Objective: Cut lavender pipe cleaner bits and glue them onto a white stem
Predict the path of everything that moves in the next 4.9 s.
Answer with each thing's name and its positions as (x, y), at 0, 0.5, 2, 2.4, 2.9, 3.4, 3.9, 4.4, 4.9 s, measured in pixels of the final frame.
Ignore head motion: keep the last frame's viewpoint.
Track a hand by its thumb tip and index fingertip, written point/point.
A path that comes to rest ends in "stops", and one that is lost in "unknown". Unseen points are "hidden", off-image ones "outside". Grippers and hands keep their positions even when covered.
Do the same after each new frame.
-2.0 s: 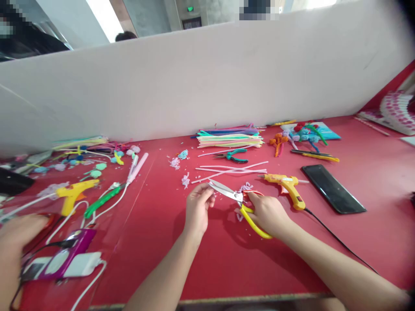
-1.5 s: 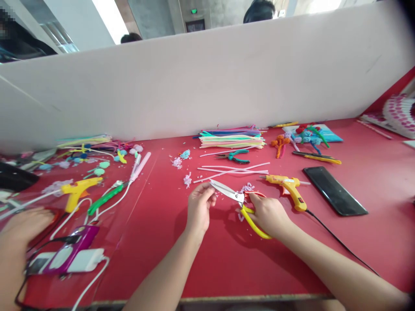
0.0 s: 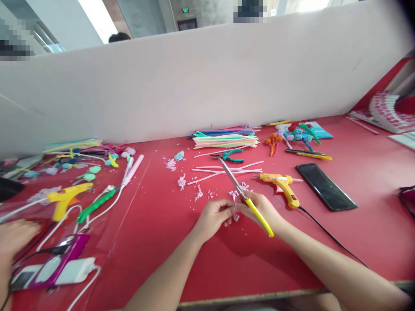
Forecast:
yellow and red handled scissors: (241, 192) (237, 195) (235, 199) (237, 194) (242, 191) (239, 193) (235, 196) stops
lavender pipe cleaner bit: (234, 206) (219, 195) (208, 189) (214, 190) (235, 205) (236, 207) (212, 191) (207, 189) (207, 189)
left hand: (238, 209)/(238, 214) (223, 197)/(223, 199) (210, 191)/(210, 189) (216, 191)/(215, 192) (237, 207)/(238, 213) (237, 211)/(238, 213) (215, 193)/(215, 194) (209, 190)/(209, 189) (209, 190)/(209, 189)

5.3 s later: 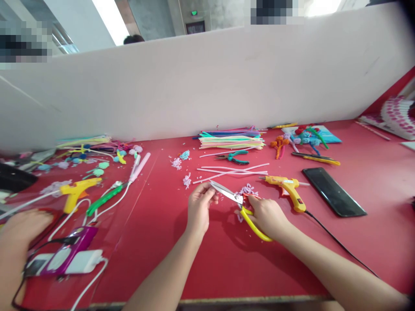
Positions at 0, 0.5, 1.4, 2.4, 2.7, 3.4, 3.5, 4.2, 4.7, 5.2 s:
yellow and red handled scissors: (239, 200) (239, 200) (246, 193) (238, 200) (238, 200) (238, 200) (238, 200) (248, 191) (259, 182) (251, 189)
lavender pipe cleaner bit: (213, 187) (213, 187) (241, 206) (213, 188) (213, 188) (213, 187) (213, 187) (242, 207) hidden hidden
left hand: (215, 189)/(215, 188) (215, 189)/(215, 188) (245, 211)/(243, 212) (215, 190)/(213, 190) (215, 190)/(214, 189) (215, 190)/(213, 189) (215, 189)/(213, 190) (244, 210)/(244, 216) (229, 202)/(231, 204) (237, 215)/(242, 219)
right hand: (239, 209)/(252, 210) (241, 210)/(252, 211) (245, 206)/(248, 209) (240, 209)/(249, 207) (240, 211)/(250, 208) (242, 210)/(251, 210) (242, 210)/(251, 210) (244, 205)/(246, 208) (254, 192)/(260, 198) (250, 198)/(259, 202)

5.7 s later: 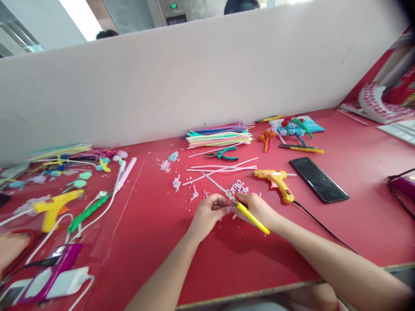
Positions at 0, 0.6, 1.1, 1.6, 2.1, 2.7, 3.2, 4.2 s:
lavender pipe cleaner bit: (230, 204) (232, 207) (210, 193) (202, 189) (202, 189) (202, 189) (205, 188) (231, 205)
left hand: (231, 208)/(228, 207) (230, 211)/(233, 211) (214, 193)/(213, 195) (205, 190)/(203, 190) (204, 190)/(204, 189) (204, 190)/(204, 189) (206, 190)/(206, 191) (229, 211)/(233, 213)
right hand: (235, 210)/(241, 212) (238, 210)/(243, 210) (231, 206)/(242, 204) (232, 206)/(243, 204) (236, 205)/(244, 202) (237, 205)/(244, 202) (236, 202)/(245, 202) (236, 207)/(243, 208)

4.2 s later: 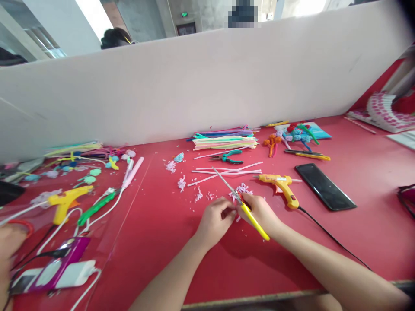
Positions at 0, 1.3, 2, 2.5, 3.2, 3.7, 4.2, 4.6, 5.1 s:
lavender pipe cleaner bit: (235, 207) (206, 190) (206, 190) (207, 188) (233, 207) (215, 192) (206, 190) stops
left hand: (233, 213)/(238, 215) (208, 191)/(208, 190) (209, 191)/(209, 190) (208, 190)/(209, 190) (235, 208)/(234, 211) (218, 195)/(217, 196) (207, 191)/(207, 190) stops

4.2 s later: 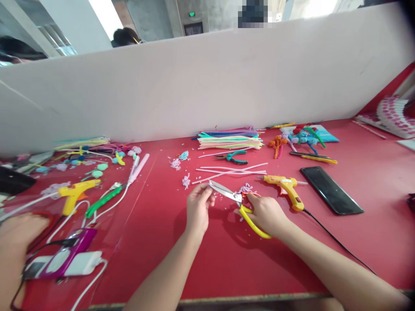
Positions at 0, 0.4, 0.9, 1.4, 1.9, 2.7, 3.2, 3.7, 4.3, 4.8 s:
yellow and red handled scissors: (238, 198) (237, 199) (237, 199) (240, 193) (246, 194) (242, 195) (238, 198) (238, 199) (238, 198) (244, 192)
lavender pipe cleaner bit: (211, 187) (210, 188) (211, 187) (221, 189) (240, 207) (222, 190) (212, 188) (212, 188) (212, 187) (228, 196)
left hand: (212, 188)/(212, 188) (212, 188)/(212, 187) (212, 188)/(212, 187) (223, 192)/(223, 193) (243, 211)/(240, 212) (223, 193)/(223, 194) (214, 189)/(213, 188) (213, 189)/(213, 188) (214, 189)/(213, 189) (230, 198)/(229, 200)

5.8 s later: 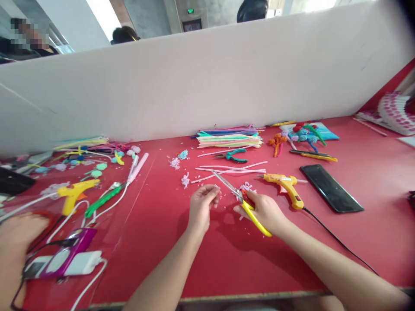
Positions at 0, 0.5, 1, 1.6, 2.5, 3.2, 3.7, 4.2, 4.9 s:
yellow and red handled scissors: (239, 195) (244, 188) (246, 185) (243, 195) (239, 198) (239, 198) (239, 197) (247, 189) (239, 194)
lavender pipe cleaner bit: (217, 188) (228, 193) hidden hidden hidden hidden hidden hidden hidden
lavender pipe cleaner bit: (241, 218) (241, 218) (240, 212) (239, 205) (212, 187) (212, 186) (212, 185) (236, 202) (220, 190)
left hand: (218, 190)/(216, 190) (227, 195)/(228, 201) (242, 220)/(242, 220) (240, 210)/(237, 212) (213, 188)/(212, 189) (213, 188)/(213, 188) (213, 187)/(212, 187) (236, 200)/(235, 205) (223, 192)/(222, 194)
right hand: (238, 207)/(250, 208) (244, 197)/(254, 202) (247, 195)/(257, 199) (245, 209)/(249, 212) (239, 206)/(251, 207) (239, 207)/(252, 208) (240, 206)/(252, 208) (242, 201)/(245, 205) (239, 205)/(250, 204)

